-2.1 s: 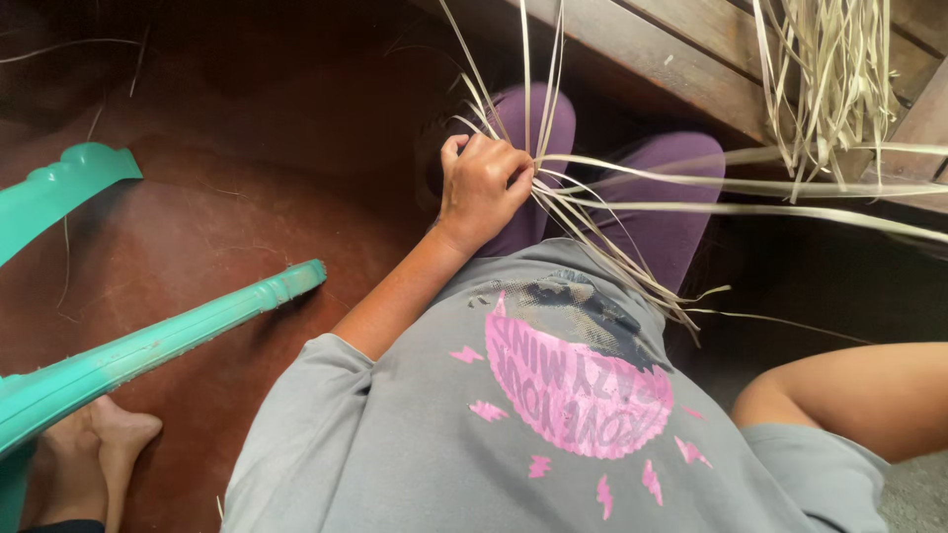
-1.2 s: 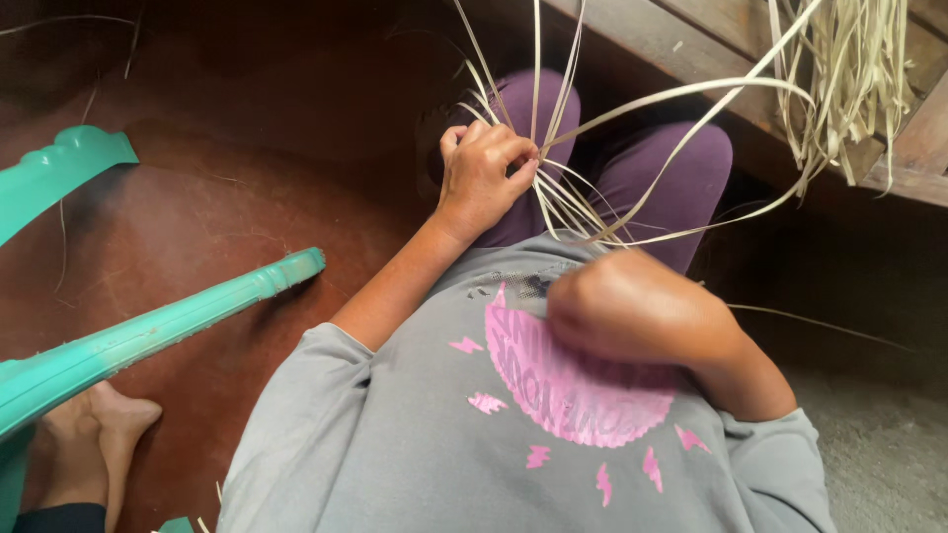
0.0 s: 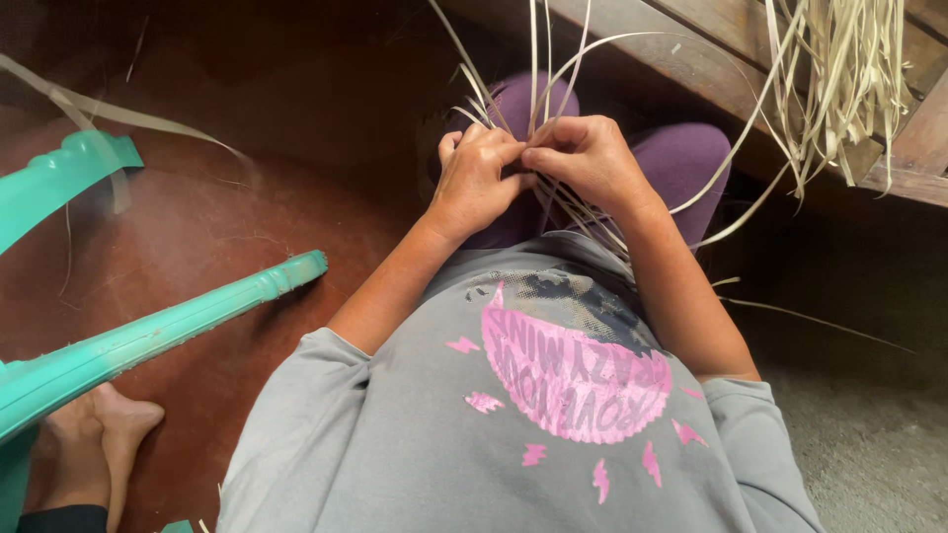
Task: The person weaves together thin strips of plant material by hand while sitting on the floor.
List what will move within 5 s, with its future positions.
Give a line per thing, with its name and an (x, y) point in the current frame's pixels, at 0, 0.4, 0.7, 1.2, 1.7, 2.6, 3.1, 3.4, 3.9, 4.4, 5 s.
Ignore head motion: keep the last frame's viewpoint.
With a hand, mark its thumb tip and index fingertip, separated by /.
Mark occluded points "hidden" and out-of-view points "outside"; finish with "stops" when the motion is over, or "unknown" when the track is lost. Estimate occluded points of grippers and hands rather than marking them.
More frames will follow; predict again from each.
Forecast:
partly woven bunch of pale plant strips: (532, 154) (532, 155) (533, 155) (535, 165) (534, 167) (542, 157) (539, 159) (559, 146) (523, 154) (532, 167) (537, 156)
left hand: (536, 180)/(531, 160) (527, 162)/(528, 163) (527, 157)/(531, 156) (533, 163)/(534, 154) (529, 165)/(533, 156) (535, 161)/(537, 154) (533, 161)/(535, 153) (362, 75)/(369, 58) (538, 177)/(487, 102) unknown
right hand: (519, 159)/(526, 160) (548, 153)/(544, 141) (535, 153)/(542, 142) (524, 195)/(522, 186) (545, 202)/(554, 200) (572, 180)/(564, 165) (549, 162)/(535, 181) (557, 157)/(544, 167) (530, 168)/(524, 181) (535, 179)/(527, 189) (536, 165)/(531, 180)

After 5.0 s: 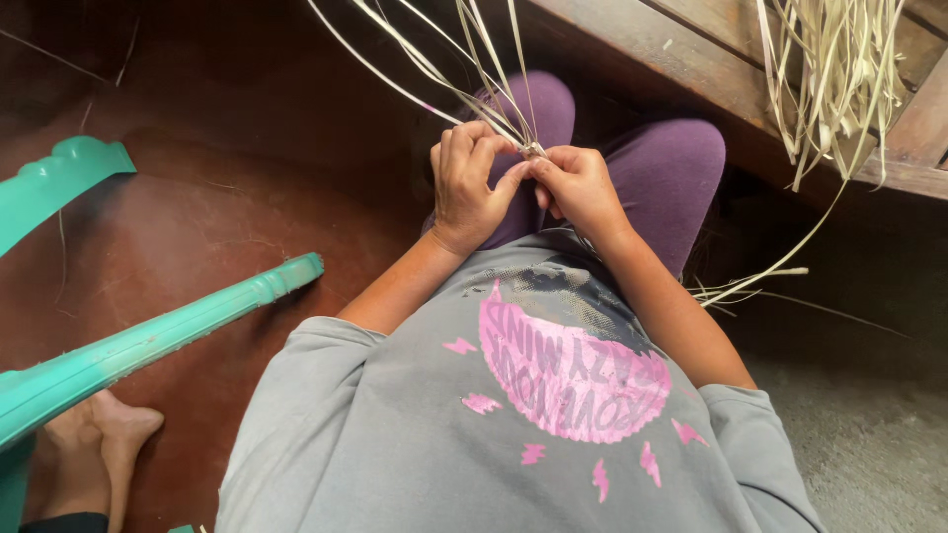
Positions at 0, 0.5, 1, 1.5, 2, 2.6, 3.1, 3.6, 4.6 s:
left hand: (530, 164)/(508, 152) (522, 150)/(515, 151) (524, 151)/(519, 145) (530, 152)/(522, 145) (525, 152)/(522, 147) (528, 145)/(520, 141) (526, 137)/(525, 140) (519, 126)/(525, 126) (544, 145)/(526, 140)
right hand: (531, 161)/(526, 176) (535, 167)/(534, 163) (547, 151)/(550, 148) (530, 163)/(536, 169) (528, 106)/(529, 106) (558, 78)/(555, 74) (548, 140)/(550, 125) (551, 137)/(551, 145) (532, 198)/(549, 147)

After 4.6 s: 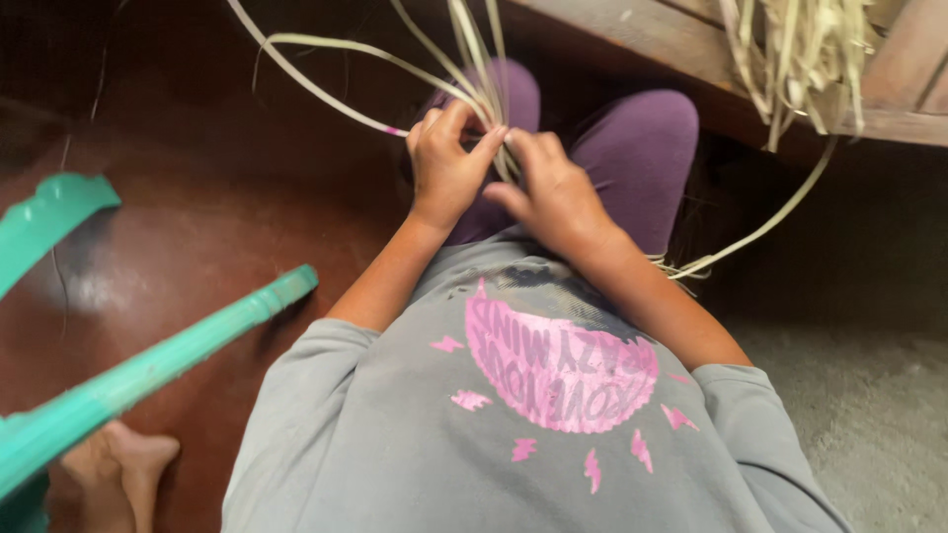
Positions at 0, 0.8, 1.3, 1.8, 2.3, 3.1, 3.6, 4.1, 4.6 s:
single long pale plant strip: hidden (741, 77) (710, 26) (576, 68) (581, 149) (624, 113) (548, 93) (513, 172) (447, 79)
left hand: (505, 133)/(486, 130) (502, 140)/(472, 141) (540, 137)/(539, 138) (576, 87)/(601, 83) (461, 132)/(451, 143) (401, 157)/(409, 162) (369, 149)/(369, 157) (446, 209)/(447, 178) (230, 133)/(211, 138)
right hand: (499, 188)/(511, 135) (735, 99)/(739, 94) (700, 47)/(692, 59) (581, 177)/(581, 179) (606, 155)/(600, 165) (654, 109)/(645, 113) (789, 92)/(802, 59) (541, 161)/(531, 177) (819, 65)/(819, 59)

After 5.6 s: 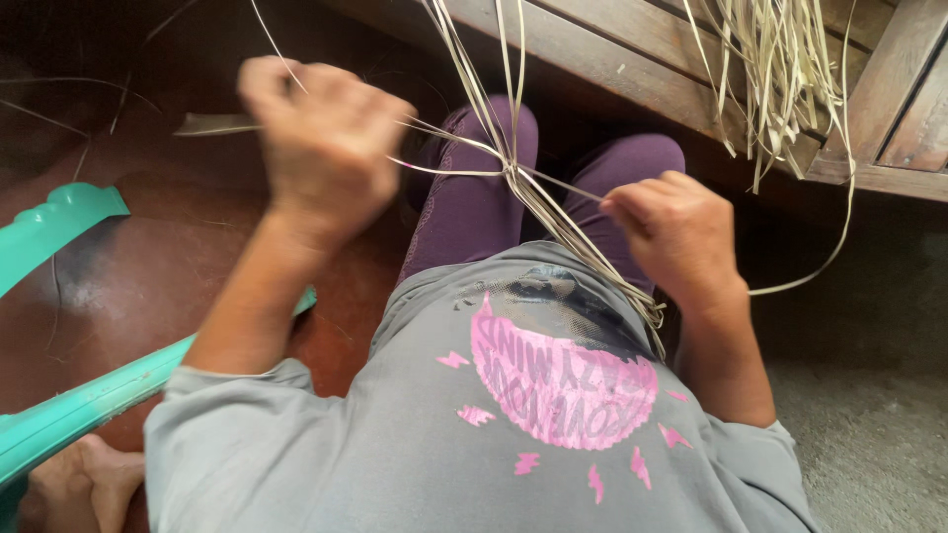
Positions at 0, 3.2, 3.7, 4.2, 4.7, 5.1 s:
single long pale plant strip: (548, 179) (452, 121) (387, 202) (673, 207) (526, 174) (479, 170)
left hand: (373, 113)/(385, 124) outside/(314, 20) (513, 178)/(505, 188) (389, 93)/(393, 98) (519, 178)/(509, 188) (378, 163)/(389, 158)
right hand: (608, 203)/(614, 211) (560, 169)/(548, 170) (531, 178)/(532, 185) (791, 152)/(779, 144) (533, 174)/(533, 168) (526, 179)/(528, 171)

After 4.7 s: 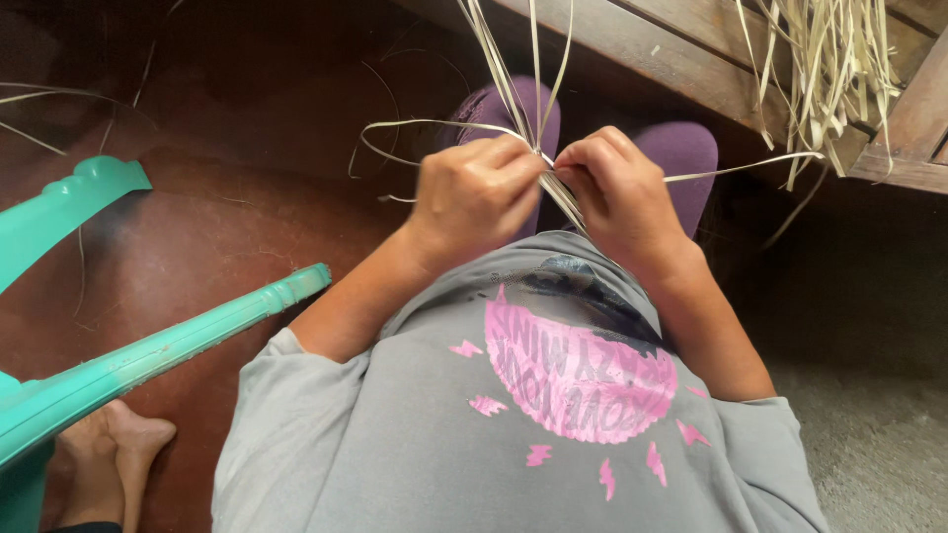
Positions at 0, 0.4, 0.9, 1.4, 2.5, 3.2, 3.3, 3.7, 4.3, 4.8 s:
partly woven bunch of pale plant strips: (538, 157) (538, 157) (523, 168) (513, 171) (499, 174) (496, 179) (496, 171) (490, 146) (483, 146) (479, 156)
single long pale plant strip: (551, 167) (501, 161) (528, 196) (534, 178) hidden hidden hidden hidden hidden hidden
left hand: (544, 172)/(533, 182) (398, 151)/(410, 147) (521, 173)/(514, 170) (511, 168)/(511, 173) (509, 183)/(503, 182) (507, 187)/(506, 180) (507, 176)/(503, 179) (497, 155)/(497, 146) (502, 157)/(498, 147) (506, 158)/(499, 155)
right hand: (558, 167)/(559, 161) (550, 171)/(552, 162) (533, 204)/(532, 192) (517, 173)/(523, 162) (513, 177)/(520, 170) (511, 181)/(518, 172) (512, 175)/(520, 166) (505, 142)/(511, 132) (507, 145)/(505, 137) (497, 155)/(506, 144)

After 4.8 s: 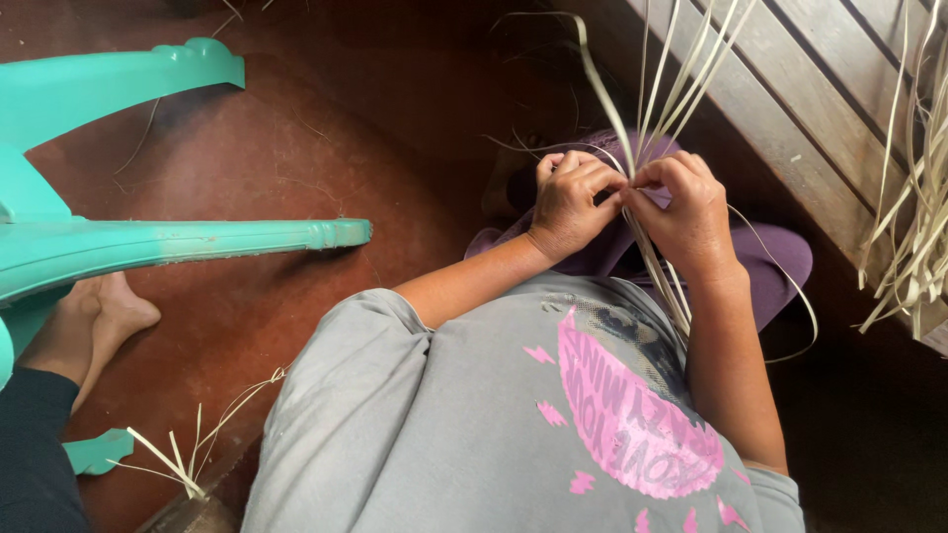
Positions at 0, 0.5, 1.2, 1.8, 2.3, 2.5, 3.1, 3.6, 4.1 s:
partly woven bunch of pale plant strips: (630, 185) (637, 173) (654, 185) (656, 187) (660, 190) (657, 192) (661, 198) (656, 194) (641, 182)
left hand: (627, 194)/(623, 190) (631, 176)/(636, 167) (646, 184)/(653, 174) (650, 193)/(655, 187) (653, 196)/(659, 184) (652, 194)/(657, 184) (657, 203)/(662, 194) (653, 195)/(660, 183) (638, 184)/(643, 174)
right hand: (624, 190)/(639, 183) (626, 204)/(636, 202) (658, 190)/(669, 186) (655, 197)/(667, 197) (656, 208)/(664, 210) (657, 214)/(666, 217) (654, 211)/(648, 204) (651, 213)/(660, 223) (641, 203)/(652, 206)

